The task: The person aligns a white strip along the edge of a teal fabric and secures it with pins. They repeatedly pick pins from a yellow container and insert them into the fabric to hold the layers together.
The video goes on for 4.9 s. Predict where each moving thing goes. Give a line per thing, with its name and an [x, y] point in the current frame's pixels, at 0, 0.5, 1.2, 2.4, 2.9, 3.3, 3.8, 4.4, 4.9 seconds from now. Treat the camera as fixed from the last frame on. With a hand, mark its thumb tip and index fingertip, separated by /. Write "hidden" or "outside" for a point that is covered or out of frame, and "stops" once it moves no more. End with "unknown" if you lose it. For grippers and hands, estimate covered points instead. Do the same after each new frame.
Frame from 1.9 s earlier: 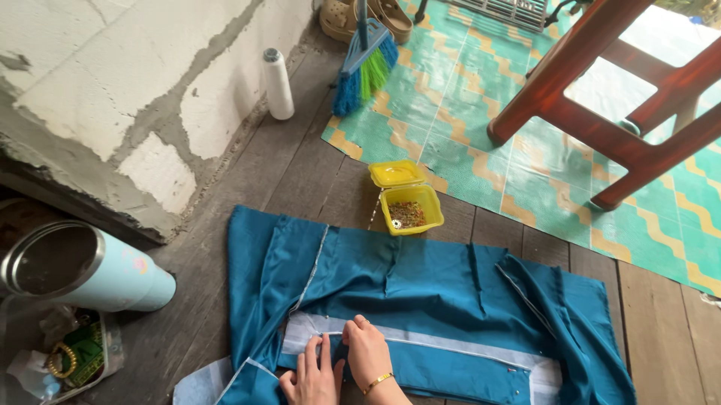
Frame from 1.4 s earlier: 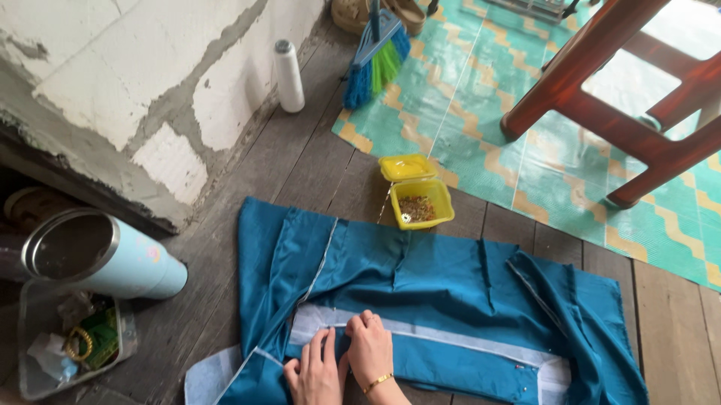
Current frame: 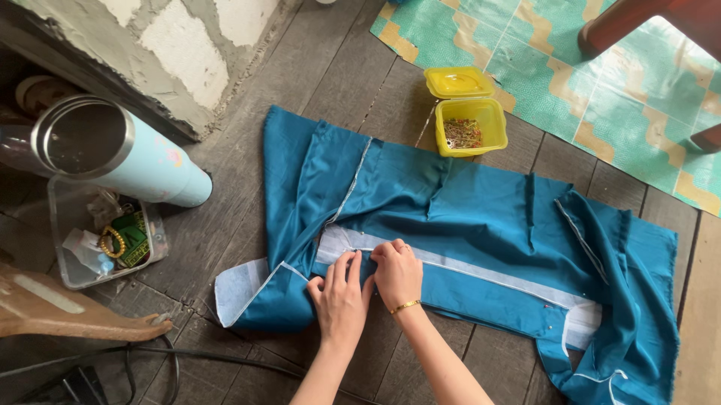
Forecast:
left hand: [371, 277]/[358, 254] [357, 264]/[357, 254] [360, 257]/[357, 252] [363, 268]/[358, 248] [377, 284]/[368, 254] [377, 287]/[366, 254] [416, 298]/[388, 253] [372, 322]/[359, 287] [345, 327]/[359, 298]
right hand: [377, 257]/[377, 257] [378, 256]/[377, 256] [380, 255]/[378, 253] [382, 257]/[380, 255] [383, 258]/[380, 250] [381, 255]/[382, 248] [503, 276]/[536, 259] [516, 291]/[538, 259] [484, 243]/[486, 239]

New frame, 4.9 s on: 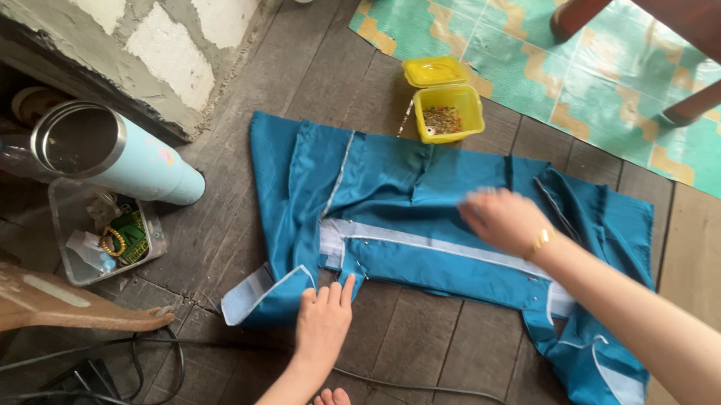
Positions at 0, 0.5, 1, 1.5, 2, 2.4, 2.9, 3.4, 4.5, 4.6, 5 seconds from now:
small sewing pin: hidden hidden hidden hidden [454, 102] [355, 253] [353, 256] [352, 256] [355, 265] stops
left hand: [336, 303]/[348, 275] [351, 302]/[352, 263] [353, 302]/[350, 267] [356, 302]/[349, 267] [347, 306]/[348, 265] [347, 306]/[344, 271] [344, 303]/[340, 271] [346, 305]/[342, 270] [352, 306]/[342, 269] [352, 305]/[341, 265] [354, 303]/[338, 260]
right hand: [465, 215]/[467, 211] [445, 96]/[434, 97] [438, 115]/[435, 107] [445, 111]/[438, 109] [453, 102]/[452, 100] [356, 257]/[361, 255] [360, 267]/[355, 264] [361, 269]/[354, 264] [362, 263]/[361, 263] stops

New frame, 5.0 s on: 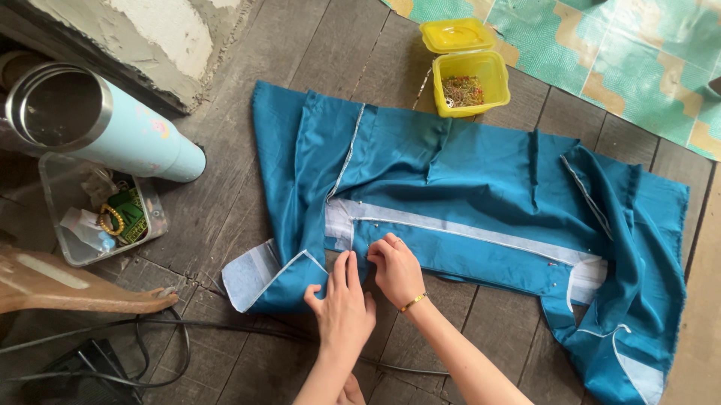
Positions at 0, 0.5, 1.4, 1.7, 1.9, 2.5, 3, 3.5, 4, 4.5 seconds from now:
small sewing pin: hidden hidden hidden hidden hidden hidden hidden hidden [472, 83] [492, 66]
left hand: [366, 298]/[350, 254] [368, 293]/[353, 254] [369, 288]/[356, 254] [367, 287]/[354, 255] [363, 283]/[348, 257] [370, 282]/[357, 252] [405, 278]/[378, 241] [410, 291]/[384, 258] [410, 293]/[384, 256] [412, 283]/[384, 245]
right hand: [375, 256]/[375, 256] [373, 255]/[373, 255] [372, 254]/[374, 255] [370, 253]/[373, 254] [368, 254]/[373, 254] [374, 252]/[373, 250] [481, 88]/[477, 88] [476, 97]/[467, 90] [474, 86]/[476, 77] [494, 66]/[493, 64]

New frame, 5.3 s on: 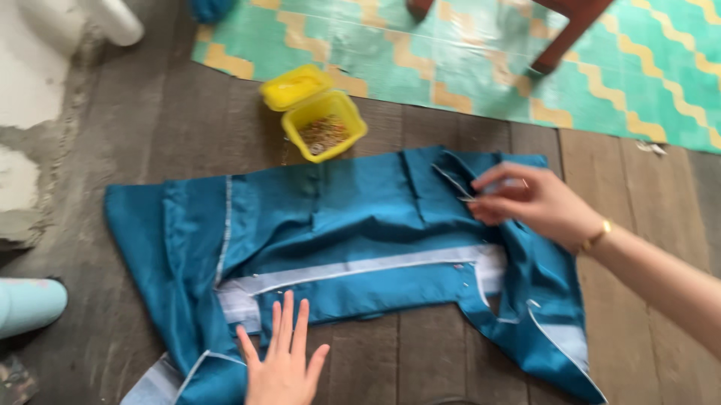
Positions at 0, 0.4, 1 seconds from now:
small sewing pin: [467, 199] [483, 271] [493, 276]
left hand: [327, 345]/[302, 299] [394, 319]/[407, 298] [496, 278]/[492, 275]
right hand: [490, 201]/[480, 195] [490, 271]/[487, 271] [485, 287]/[486, 282]

